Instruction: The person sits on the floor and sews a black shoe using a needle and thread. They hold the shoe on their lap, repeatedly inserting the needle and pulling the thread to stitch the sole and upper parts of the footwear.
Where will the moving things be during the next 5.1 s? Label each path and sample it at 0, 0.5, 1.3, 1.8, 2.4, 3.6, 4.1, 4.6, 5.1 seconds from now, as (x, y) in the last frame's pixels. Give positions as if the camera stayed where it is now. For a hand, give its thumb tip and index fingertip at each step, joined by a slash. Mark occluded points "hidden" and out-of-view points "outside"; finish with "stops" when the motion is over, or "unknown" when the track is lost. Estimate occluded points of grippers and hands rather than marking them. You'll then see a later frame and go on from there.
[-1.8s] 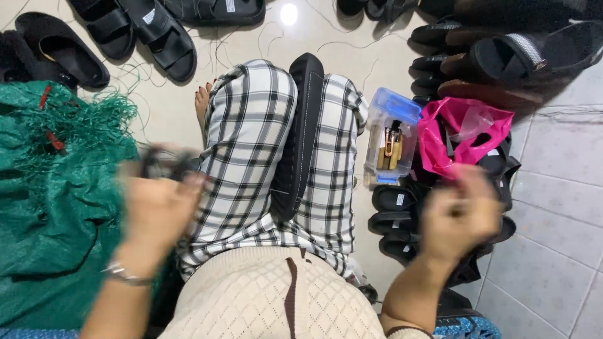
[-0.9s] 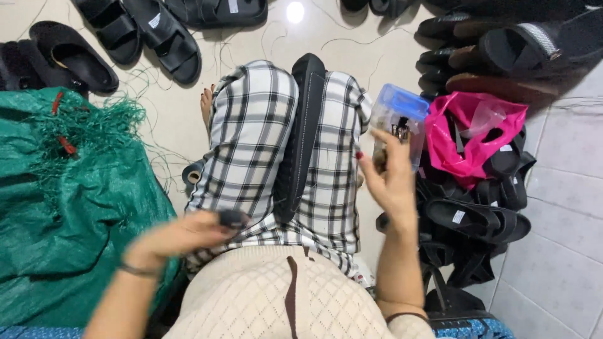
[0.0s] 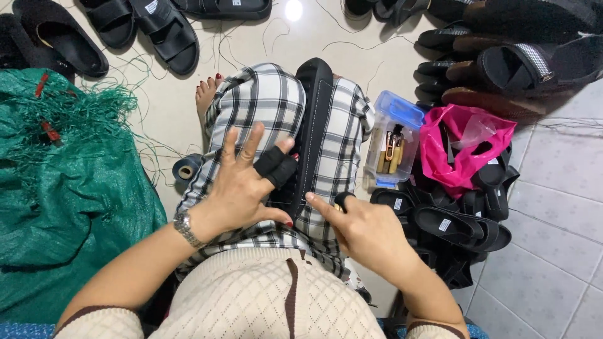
wooden-handled sewing awl: (334, 207) (326, 208) (318, 211) (350, 229) (334, 227) (362, 197) (369, 202) (336, 207) (334, 211)
black sewing thread: (286, 203) (288, 203) (291, 202) (284, 205) (290, 204) (311, 204) (298, 204) (284, 205) hidden
left hand: (292, 222)/(295, 159) (294, 220)/(300, 164) (294, 225)/(289, 207) (281, 243)/(271, 188) (296, 231)/(283, 193) (290, 218)/(258, 214) (151, 159)/(125, 163) (282, 229)/(291, 154) (288, 229)/(301, 165)
right hand: (340, 221)/(311, 193) (326, 216)/(304, 196) (320, 213)/(316, 202) (326, 245)/(335, 210) (342, 218)/(333, 206) (345, 194)/(342, 199) (360, 208)/(345, 183) (333, 220)/(312, 197) (336, 223)/(309, 202)

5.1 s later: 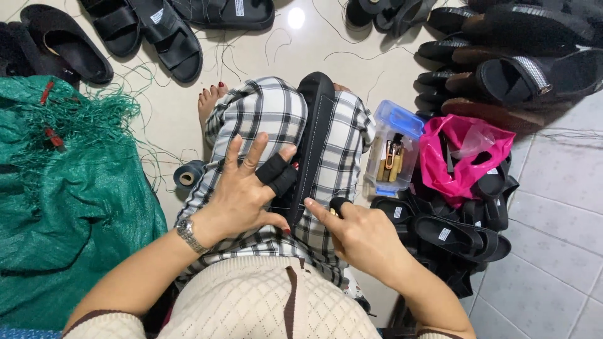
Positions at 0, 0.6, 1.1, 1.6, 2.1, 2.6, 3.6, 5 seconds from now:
wooden-handled sewing awl: (332, 212) (320, 201) (314, 204) (355, 238) (360, 217) (383, 213) (356, 187) (324, 203)
black sewing thread: hidden hidden (286, 197) (303, 208) (314, 210) (284, 193) (308, 197) (284, 195)
left hand: (288, 230)/(299, 167) (294, 224)/(300, 164) (273, 208)/(281, 200) (289, 220)/(274, 190) (300, 226)/(283, 180) (234, 198)/(229, 194) (289, 218)/(261, 227) (84, 133)/(59, 120)
right hand: (334, 224)/(307, 203) (319, 206)/(309, 193) (316, 209)/(319, 202) (371, 253)/(337, 215) (345, 231)/(337, 231) (369, 192)/(367, 185) (333, 179)/(330, 186) (330, 214)/(311, 189)

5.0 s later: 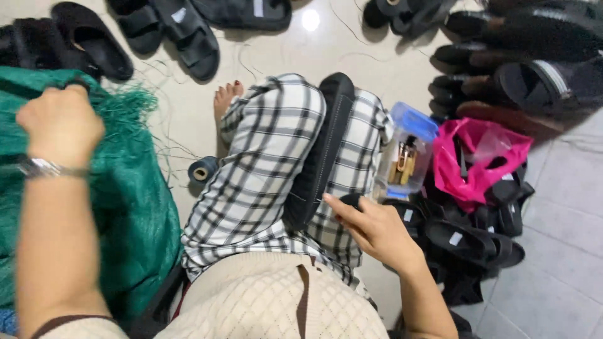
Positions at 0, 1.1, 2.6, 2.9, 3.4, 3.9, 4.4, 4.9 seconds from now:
wooden-handled sewing awl: (341, 210) (330, 207) (322, 197) (323, 198) (322, 198) (360, 219) (330, 219) (354, 212)
black sewing thread: (296, 197) hidden (296, 192) (300, 196) (297, 194) (319, 201) (298, 199) (321, 200)
left hand: (105, 127)/(81, 114) (303, 226)/(314, 168) (288, 200)/(289, 190) (301, 217)/(299, 207) (309, 228)/(296, 218) (307, 236)/(297, 187) (292, 215)/(292, 195) (290, 213)/(263, 217)
right hand: (346, 221)/(329, 195) (333, 212)/(319, 202) (327, 206)/(325, 197) (328, 204)/(322, 193) (332, 208)/(321, 196) (332, 217)/(334, 203) (338, 211)/(331, 197) (341, 205)/(343, 184)

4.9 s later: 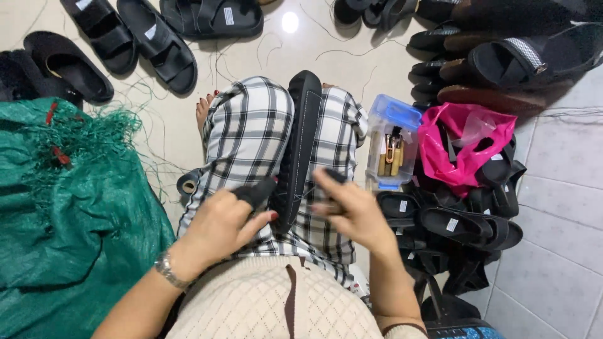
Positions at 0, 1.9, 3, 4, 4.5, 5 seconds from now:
black shoe with white stitching: (298, 151) (298, 151) (296, 165) (296, 170) (293, 166) (292, 166)
wooden-handled sewing awl: (335, 204) (364, 210) (315, 217) (305, 211) (303, 218) (332, 221)
black sewing thread: (301, 196) (282, 213) hidden (273, 215) (283, 216) (294, 217)
left hand: (273, 212)/(247, 219) (145, 187)/(116, 167) (280, 238)/(286, 174) (260, 244)/(263, 234) (297, 235)/(270, 230) (291, 242)/(276, 187)
right hand: (323, 199)/(321, 177) (358, 217)/(345, 193) (318, 232)/(295, 208) (312, 217)/(307, 208) (316, 226)/(296, 211) (311, 224)/(309, 222)

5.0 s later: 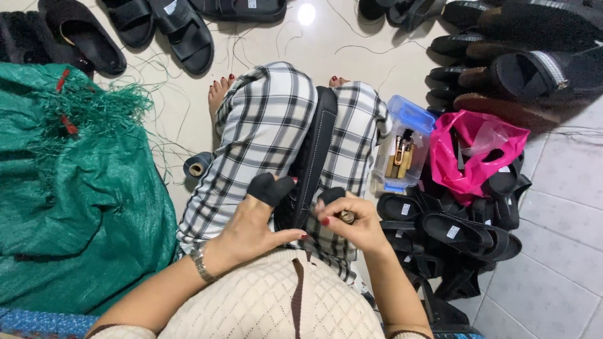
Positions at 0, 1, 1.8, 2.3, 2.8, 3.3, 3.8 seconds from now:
wooden-handled sewing awl: (346, 217) (462, 215) (339, 201) (370, 181) (366, 175) (344, 202) (341, 195)
black sewing thread: (307, 209) (301, 196) (303, 199) (268, 202) (269, 200) (302, 197) hidden
left hand: (302, 235)/(292, 177) (176, 163)/(168, 149) (278, 228)/(250, 238) (124, 176)/(121, 170) (160, 189)/(149, 180) (289, 223)/(303, 143) (293, 221)/(304, 145)
right hand: (324, 218)/(322, 215) (444, 199)/(454, 179) (319, 190)/(316, 198) (368, 184)/(371, 176) (365, 184)/(368, 173) (341, 213)/(325, 188) (338, 208)/(318, 184)

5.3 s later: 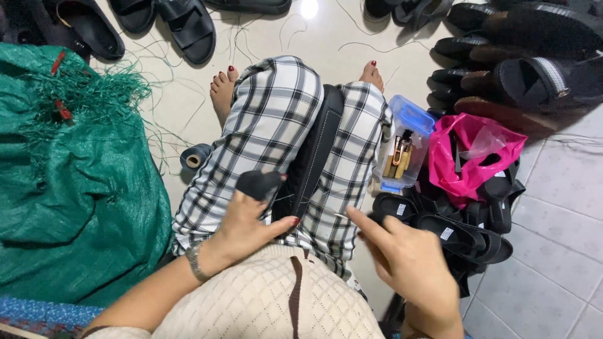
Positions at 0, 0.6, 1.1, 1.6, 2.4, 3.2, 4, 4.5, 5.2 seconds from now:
wooden-handled sewing awl: (363, 223) (344, 217) (420, 217) (360, 226) (341, 205) (330, 204) (323, 198) (320, 197) (346, 213)
black sewing thread: (286, 198) (310, 207) (293, 193) (302, 206) (285, 199) hidden hidden (297, 197) (311, 203)
left hand: (297, 220)/(277, 186) (308, 227)/(297, 170) (231, 165)/(217, 176) (272, 255)/(244, 256) (140, 138)/(102, 141) (294, 225)/(301, 165) (299, 224)/(290, 210) (297, 212)/(291, 201) (309, 230)/(297, 174)
right hand: (365, 237)/(349, 211) (323, 223)/(334, 212) (422, 197)/(419, 188) (337, 221)/(334, 223) (340, 213)/(327, 191) (335, 219)/(314, 193) (328, 204)/(323, 197) (326, 204)/(315, 191) (324, 211)/(325, 206)

